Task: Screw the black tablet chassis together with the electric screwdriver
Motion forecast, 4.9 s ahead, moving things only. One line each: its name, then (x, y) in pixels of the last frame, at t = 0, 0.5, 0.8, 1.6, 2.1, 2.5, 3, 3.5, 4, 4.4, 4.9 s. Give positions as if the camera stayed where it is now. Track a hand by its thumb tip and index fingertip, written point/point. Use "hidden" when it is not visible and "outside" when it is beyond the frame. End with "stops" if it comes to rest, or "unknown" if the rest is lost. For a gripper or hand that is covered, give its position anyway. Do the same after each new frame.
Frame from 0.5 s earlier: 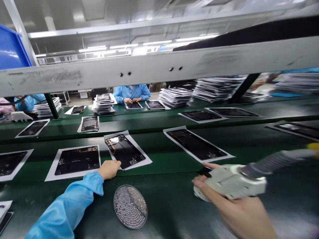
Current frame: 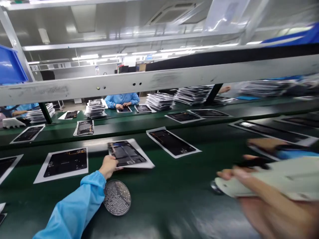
white electric screwdriver: (274, 181) (176, 184) (147, 178) (156, 180) (154, 180) (148, 187) (147, 182) (151, 192) (149, 197) (154, 189) (154, 177)
black tablet chassis on white sheet: (127, 153) (117, 236) (123, 230) stops
left hand: (125, 158)/(123, 158) outside/(108, 236) outside outside outside (131, 229)/(132, 234) (135, 227)/(135, 233) outside outside outside outside/(146, 237)
right hand: (229, 170)/(238, 164) (167, 180)/(173, 174) (131, 182)/(132, 177) (142, 187)/(140, 181) (141, 186)/(139, 181) (137, 194)/(133, 185) (135, 191)/(130, 182) (139, 203)/(133, 191) (136, 205)/(133, 198) (143, 194)/(141, 185) (142, 184)/(140, 176)

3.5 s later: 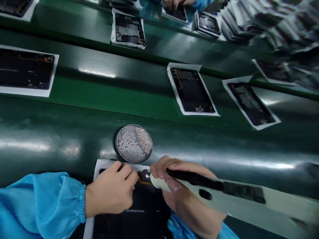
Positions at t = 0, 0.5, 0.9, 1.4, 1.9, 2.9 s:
white electric screwdriver: (229, 197) (218, 201) (261, 208) (241, 168) (237, 166) (237, 205)
left hand: (135, 187)/(128, 184) (135, 188)/(129, 185) (136, 189)/(136, 178) (138, 189)/(139, 177) (137, 189)/(137, 179) (135, 189)/(133, 182)
right hand: (167, 177)/(172, 170) (162, 180)/(165, 177) (188, 178)/(199, 170) (179, 153)/(189, 146) (175, 152)/(185, 146) (173, 184)/(177, 174)

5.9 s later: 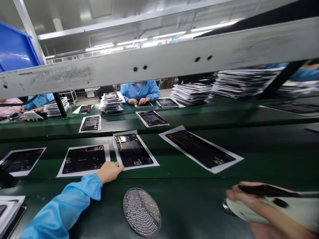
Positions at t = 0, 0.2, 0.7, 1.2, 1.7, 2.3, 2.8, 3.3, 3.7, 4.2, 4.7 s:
white electric screwdriver: hidden hidden hidden hidden (218, 208) (221, 207) (269, 237) outside outside outside outside
black tablet chassis on white sheet: (133, 150) (131, 149) (170, 169) outside outside stops
left hand: (121, 169)/(119, 166) (124, 164)/(123, 161) (156, 182)/(153, 182) outside outside outside outside outside outside outside outside

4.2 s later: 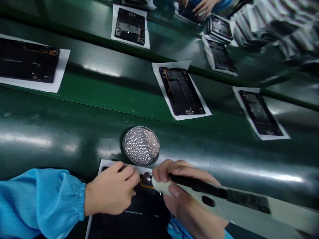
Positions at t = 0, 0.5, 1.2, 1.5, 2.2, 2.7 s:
white electric screwdriver: (232, 205) (274, 214) (291, 162) (294, 162) outside (313, 207)
left hand: (137, 192)/(134, 182) (147, 193)/(143, 183) (161, 195)/(158, 178) (164, 195)/(162, 178) (177, 192)/(169, 183) (184, 192)/(175, 186)
right hand: (169, 182)/(174, 175) (202, 182)/(213, 175) (213, 147)/(229, 141) (218, 149)/(232, 144) (252, 185)/(263, 176) (235, 187)/(245, 179)

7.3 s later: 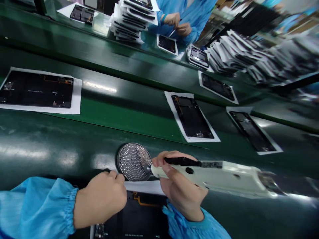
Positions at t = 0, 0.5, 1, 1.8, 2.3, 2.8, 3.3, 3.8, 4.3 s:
white electric screwdriver: (210, 175) (211, 175) outside outside outside outside (318, 196) (300, 190) (301, 191)
left hand: (112, 196)/(113, 194) (113, 193)/(115, 193) (144, 202)/(142, 204) (162, 208)/(154, 202) (176, 222)/(166, 210) (182, 221)/(171, 211) (189, 220)/(181, 208) (188, 221)/(183, 210) (190, 220)/(183, 211)
right hand: (165, 163)/(171, 158) (166, 164)/(172, 159) (228, 203)/(247, 197) unknown

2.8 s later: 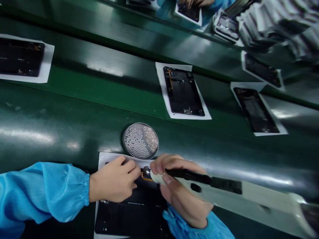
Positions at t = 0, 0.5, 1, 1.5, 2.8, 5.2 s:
white electric screwdriver: (222, 193) (251, 148) (238, 145) (237, 145) (221, 196) hidden
black tablet chassis on white sheet: (183, 92) (183, 92) (183, 92) (183, 92) (183, 92) (130, 75)
left hand: (139, 185)/(134, 178) (144, 183)/(142, 175) (144, 185)/(143, 176) (143, 182)/(142, 177) (143, 182)/(137, 180) (113, 86)/(112, 86)
right hand: (162, 173)/(167, 170) (189, 138)/(199, 131) (181, 137)/(190, 130) (182, 138)/(192, 131) (167, 178)/(171, 169) unknown

